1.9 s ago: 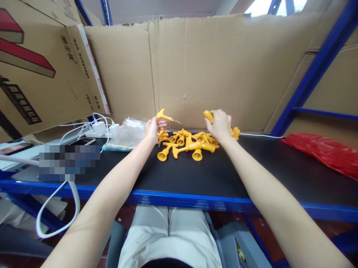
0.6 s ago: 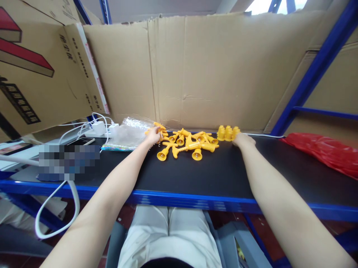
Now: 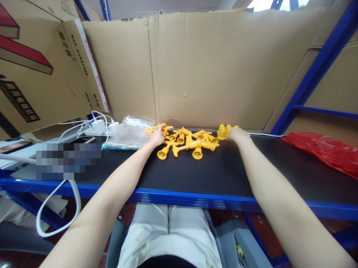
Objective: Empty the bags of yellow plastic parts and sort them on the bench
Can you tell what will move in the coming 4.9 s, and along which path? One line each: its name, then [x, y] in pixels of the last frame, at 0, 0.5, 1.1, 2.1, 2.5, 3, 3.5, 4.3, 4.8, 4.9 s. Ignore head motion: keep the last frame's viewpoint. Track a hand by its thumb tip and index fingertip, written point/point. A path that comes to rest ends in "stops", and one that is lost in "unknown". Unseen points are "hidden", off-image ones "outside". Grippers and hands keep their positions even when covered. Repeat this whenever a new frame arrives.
yellow corkscrew T-handle with metal spiral: hidden hidden hidden hidden [169, 129] [170, 117] [189, 107] [178, 123] [179, 118] [179, 118]
yellow bell-shaped corkscrew sleeve: [173, 137] [173, 137] [173, 137] [173, 136] [164, 126] [160, 115] [190, 123] [192, 126] [194, 122] [194, 122]
right hand: [227, 137]/[229, 133] [221, 136]/[224, 130] [217, 137]/[222, 126] [215, 137]/[221, 128] [216, 137]/[221, 130] [209, 117]/[209, 122] [188, 116]/[186, 121] [189, 128]/[188, 125] [193, 123]/[190, 120] [193, 123]/[190, 120]

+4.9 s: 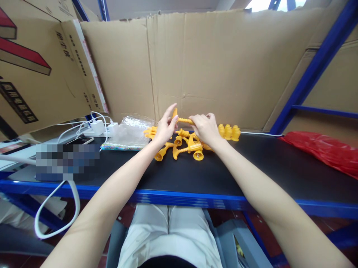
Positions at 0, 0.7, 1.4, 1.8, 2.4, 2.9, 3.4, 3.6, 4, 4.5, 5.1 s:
yellow corkscrew T-handle with metal spiral: [178, 118] [177, 122] [177, 122] [164, 121] [154, 123] [154, 124] [159, 129] [160, 129] hidden hidden hidden
yellow bell-shaped corkscrew sleeve: [194, 122] [192, 125] [193, 124] [221, 118] [224, 136] [224, 135] [223, 136] [222, 137] hidden hidden hidden
yellow corkscrew T-handle with metal spiral: [168, 145] [168, 145] [168, 145] [168, 145] [168, 145] [168, 145] [168, 145] [168, 145] [168, 145] [168, 145] [168, 132]
yellow bell-shaped corkscrew sleeve: [159, 156] [159, 156] [159, 156] [159, 156] [159, 156] [159, 156] [159, 156] [159, 156] [159, 156] [159, 156] [161, 146]
left hand: [179, 116]/[179, 110] [175, 127]/[178, 120] [174, 127]/[176, 120] [161, 125]/[161, 121] [152, 127]/[156, 122] [156, 128]/[158, 123] [161, 132]/[162, 131] [163, 131]/[164, 129] [166, 138]/[169, 136] [166, 136]/[170, 135] [170, 137]/[171, 131]
right hand: [192, 123]/[189, 120] [190, 126]/[187, 122] [191, 125]/[189, 121] [217, 119]/[221, 116] [225, 139]/[224, 135] [227, 135]/[227, 131] [219, 133]/[222, 130] [218, 132]/[220, 130] [214, 131]/[217, 130] [211, 131]/[214, 131] [208, 127]/[209, 128]

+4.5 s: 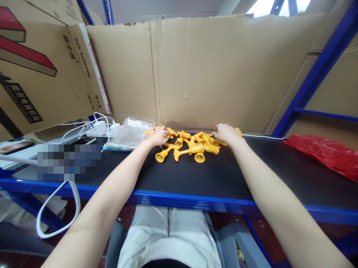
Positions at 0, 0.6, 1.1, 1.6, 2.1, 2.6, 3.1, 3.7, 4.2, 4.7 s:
yellow corkscrew T-handle with metal spiral: [170, 146] [169, 134] [172, 120] [176, 128] [177, 126] [179, 126] [179, 127] [179, 127] [173, 124] [159, 124]
yellow bell-shaped corkscrew sleeve: [161, 156] [162, 148] [187, 129] [192, 130] [193, 126] [195, 128] [194, 129] [195, 129] [215, 119] [237, 138]
left hand: [168, 138]/[171, 137] [172, 138]/[172, 133] [175, 120]/[169, 114] [176, 132]/[177, 125] [176, 131]/[178, 124] [179, 132]/[181, 125] [179, 132]/[181, 126] [178, 132]/[179, 126] [169, 129]/[170, 125] [158, 130]/[162, 124]
right hand: [213, 133]/[215, 133] [210, 129]/[210, 130] [187, 131]/[186, 126] [194, 132]/[191, 128] [192, 129]/[190, 125] [193, 130]/[190, 126] [192, 131]/[191, 128] [192, 131]/[190, 127] [212, 121]/[214, 118] [237, 141]/[237, 137]

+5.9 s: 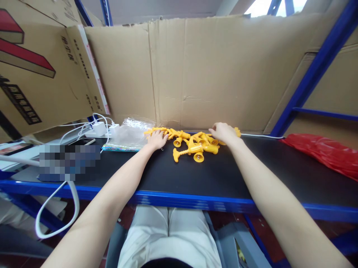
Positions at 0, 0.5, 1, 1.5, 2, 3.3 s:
yellow corkscrew T-handle with metal spiral: [181, 134] [181, 134] [181, 134] [179, 118] [187, 120] [179, 128]
yellow bell-shaped corkscrew sleeve: [177, 142] [177, 142] [177, 140] [168, 123] [188, 131] [192, 129]
left hand: [168, 135]/[165, 134] [169, 136]/[165, 136] [179, 143]/[182, 140] [171, 124]/[170, 120] [186, 136]/[189, 128] [179, 133]/[180, 128]
right hand: [210, 130]/[214, 131] [201, 134]/[204, 138] [202, 135]/[203, 138] [200, 135]/[201, 138] [188, 124]/[184, 129] [192, 131]/[191, 129]

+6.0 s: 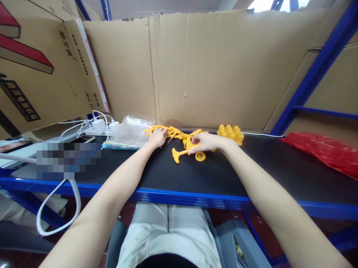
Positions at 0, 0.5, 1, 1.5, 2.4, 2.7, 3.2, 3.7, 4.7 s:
yellow corkscrew T-handle with metal spiral: [178, 155] [180, 146] [180, 126] [181, 127] [180, 124] [180, 128] [181, 123] [181, 129] [181, 130]
yellow bell-shaped corkscrew sleeve: [195, 149] [194, 143] [193, 128] [193, 129] [195, 126] stops
left hand: [164, 137]/[169, 130] [172, 129]/[176, 127] [183, 131]/[185, 127] [181, 129]/[186, 128] [179, 130]/[183, 121] [178, 131]/[182, 126] [179, 129]/[183, 123] [182, 132]/[181, 128] [179, 134]/[180, 130]
right hand: [190, 153]/[194, 148] [188, 146]/[194, 146] [190, 130]/[190, 126] [195, 130]/[193, 128] [195, 128]/[193, 126] [194, 129]/[193, 129] [196, 128]/[192, 125] [198, 126]/[193, 127] [199, 126]/[194, 126]

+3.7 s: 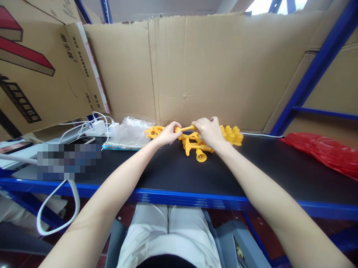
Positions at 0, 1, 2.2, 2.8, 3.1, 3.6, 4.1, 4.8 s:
yellow corkscrew T-handle with metal spiral: [181, 130] [180, 131] [157, 122] [159, 129] [160, 130] [160, 130] hidden hidden
yellow bell-shaped corkscrew sleeve: [195, 127] [196, 128] [198, 125] [206, 123] [218, 122] [236, 130] [231, 139] [224, 139]
left hand: [181, 133]/[181, 129] [179, 134]/[180, 131] [163, 129]/[162, 122] [163, 137]/[165, 131] [162, 137]/[165, 132] [163, 135]/[163, 130] [165, 135]/[164, 135] [173, 134]/[174, 131]
right hand: [198, 127]/[193, 128] [199, 127]/[193, 127] [197, 127]/[197, 125] [205, 124]/[203, 120] [219, 123]/[217, 121] [236, 131]/[236, 127] [229, 140]/[230, 138] [217, 135]/[222, 132]

